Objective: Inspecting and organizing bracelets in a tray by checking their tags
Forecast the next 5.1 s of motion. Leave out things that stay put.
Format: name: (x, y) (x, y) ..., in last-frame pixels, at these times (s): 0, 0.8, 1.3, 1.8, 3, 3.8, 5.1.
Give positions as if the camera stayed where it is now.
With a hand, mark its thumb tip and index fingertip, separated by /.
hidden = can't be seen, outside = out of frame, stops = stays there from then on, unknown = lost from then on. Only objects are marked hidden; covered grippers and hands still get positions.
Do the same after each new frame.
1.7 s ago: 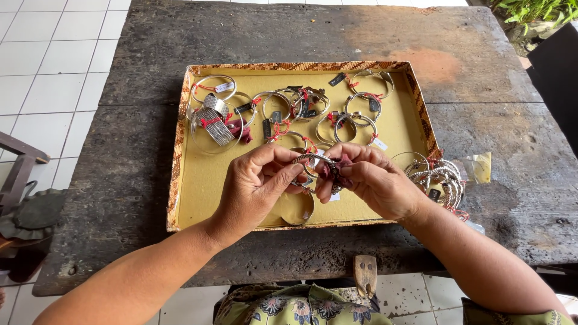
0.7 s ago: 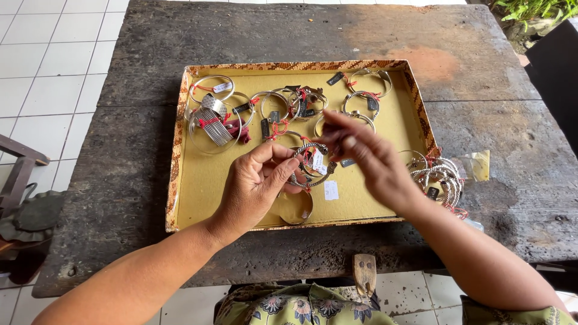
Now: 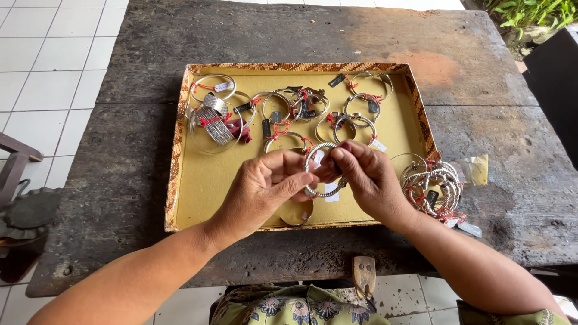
twisted silver cuff bracelet: (325, 170) (314, 177) (321, 179) (319, 174) (309, 179) (325, 190) (358, 247)
maroon polishing cloth: (336, 162) (328, 167) (323, 170) (322, 165) hidden (322, 181) (366, 250)
left hand: (313, 177)/(317, 169) (318, 197)/(318, 204) (316, 192)/(315, 200) (311, 194)/(311, 197) (309, 177)/(314, 180) (306, 178)/(318, 169) (342, 264)/(343, 257)
right hand: (331, 152)/(322, 173) (323, 176)/(311, 171) (324, 168)/(314, 158) (317, 164)/(309, 161) (313, 177)/(291, 146) (317, 166)/(320, 189) (372, 243)/(360, 233)

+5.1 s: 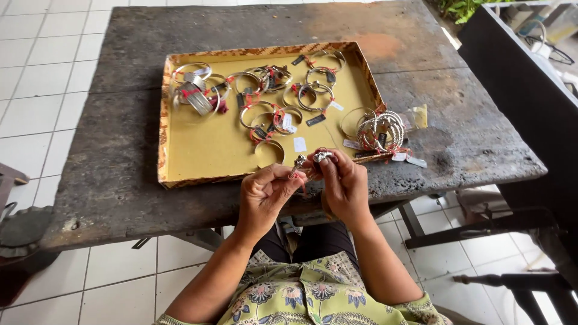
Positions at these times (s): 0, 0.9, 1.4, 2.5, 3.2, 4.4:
twisted silver cuff bracelet: (312, 165) (310, 165) (328, 174) (307, 173) stops
maroon polishing cloth: (318, 166) (316, 164) (319, 158) (326, 173) (328, 171) (332, 170)
left hand: (301, 181)/(302, 177) (305, 182)/(303, 180) (328, 195)/(324, 190) (296, 174)/(298, 173) (305, 180)/(304, 178) (301, 176)/(302, 176)
right hand: (321, 158)/(312, 155) (325, 156)/(307, 151) (314, 163)/(314, 151) (330, 156)/(318, 161) (324, 157)/(311, 166) (330, 158)/(319, 164)

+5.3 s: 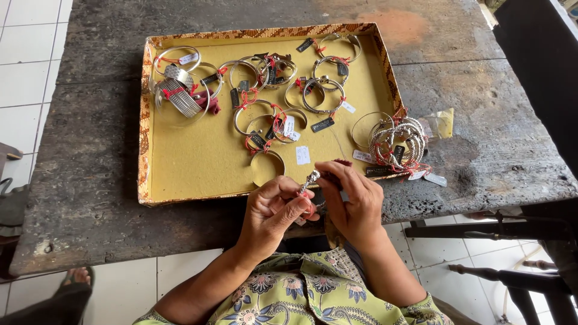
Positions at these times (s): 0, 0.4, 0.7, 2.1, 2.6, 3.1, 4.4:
twisted silver cuff bracelet: (315, 191) (321, 195) (323, 198) (325, 200) (307, 189) (313, 186) (313, 193)
maroon polishing cloth: (340, 167) (344, 196) (349, 195) (327, 180) (338, 183) (347, 176) (328, 176)
left hand: (309, 202)/(312, 198) (312, 202)/(314, 199) (311, 203)/(313, 202) (326, 231)/(316, 230) (288, 199)/(298, 195) (287, 190)/(299, 187) (296, 197)/(303, 197)
right hand: (319, 177)/(318, 164) (339, 180)/(331, 189) (344, 178)/(331, 187) (315, 181)/(308, 178) (324, 180)/(320, 169) (353, 167)/(330, 170) (329, 178)/(318, 174)

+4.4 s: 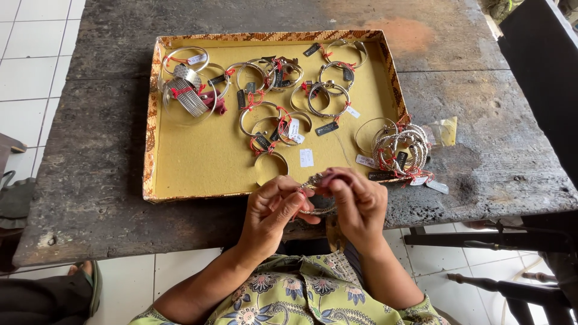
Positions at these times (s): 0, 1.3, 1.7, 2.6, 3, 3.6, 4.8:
twisted silver cuff bracelet: (318, 195) (316, 193) (323, 194) (316, 205) (333, 197) (318, 192) (341, 202)
maroon polishing cloth: (334, 179) (333, 179) (352, 176) (344, 188) (363, 179) (340, 182) (331, 188)
left hand: (301, 198)/(308, 199) (303, 205)/(310, 200) (307, 207)/(312, 205) (311, 206)/(314, 211) (316, 208)/(320, 209) (305, 204)/(309, 204) (325, 234)/(326, 229)
right hand: (335, 181)/(324, 177) (332, 183)/(318, 170) (351, 175)/(332, 170) (324, 204)/(313, 186) (371, 180)/(349, 178) (337, 192)/(330, 161) (323, 188)/(313, 187)

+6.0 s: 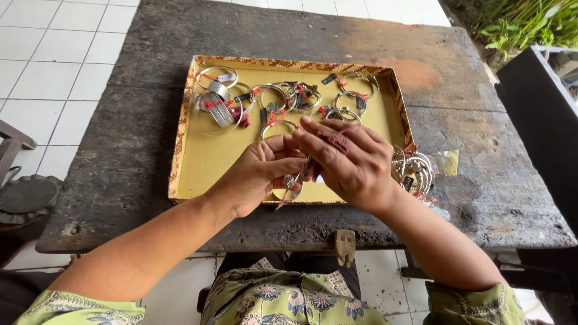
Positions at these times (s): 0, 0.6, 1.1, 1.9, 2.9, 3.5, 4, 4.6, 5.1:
twisted silver cuff bracelet: (298, 173) (310, 144) (310, 144) (288, 128) (284, 144) (290, 141) (296, 138) (294, 131) (297, 137)
maroon polishing cloth: (325, 151) (309, 134) (312, 131) (326, 122) (293, 135) (302, 129) (304, 143) (313, 130) (320, 125)
left hand: (305, 164)/(310, 150) (302, 138)/(301, 134) (304, 151)/(302, 149) (282, 132)/(278, 125) (293, 148)/(301, 136) (299, 154)/(294, 150) (285, 139)/(286, 141) (281, 132)/(279, 132) (290, 139)/(287, 138)
right hand: (311, 154)/(296, 132) (294, 137)/(281, 125) (296, 130)/(293, 128) (320, 125)/(320, 92) (297, 157)/(280, 136) (301, 144)/(291, 133) (312, 135)/(308, 132) (320, 121)/(315, 106) (318, 124)/(314, 121)

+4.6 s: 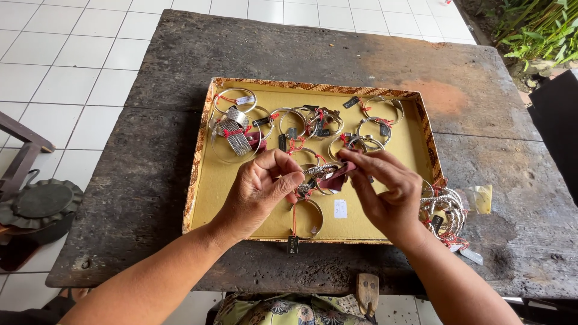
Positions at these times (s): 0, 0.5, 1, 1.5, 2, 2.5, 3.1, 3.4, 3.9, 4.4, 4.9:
twisted silver cuff bracelet: (316, 175) (319, 183) (317, 186) (318, 213) (319, 193) (316, 199) (321, 186) (324, 184) (328, 183) (324, 196) (323, 197)
maroon polishing cloth: (337, 177) (345, 172) (339, 177) (334, 197) (332, 184) (332, 182) (331, 179) (318, 181) (337, 167) (326, 191) hidden
left hand: (302, 176)/(299, 173) (311, 183)/(307, 180) (317, 192)/(312, 188) (318, 198)/(315, 206) (316, 196)/(311, 203) (322, 207)/(317, 214) (319, 199)/(315, 200) (318, 196)/(314, 198) (320, 199)/(315, 203) (322, 206)/(315, 209) (324, 204)/(319, 209)
right hand: (345, 166)/(340, 151) (343, 170)/(339, 169) (319, 188)/(313, 171) (323, 200)/(324, 203) (325, 191)/(324, 185) (326, 193)/(313, 186) (331, 180)/(324, 168) (326, 189)/(309, 167) (336, 172)/(328, 163) (327, 184)/(316, 175) (331, 187)/(317, 178)

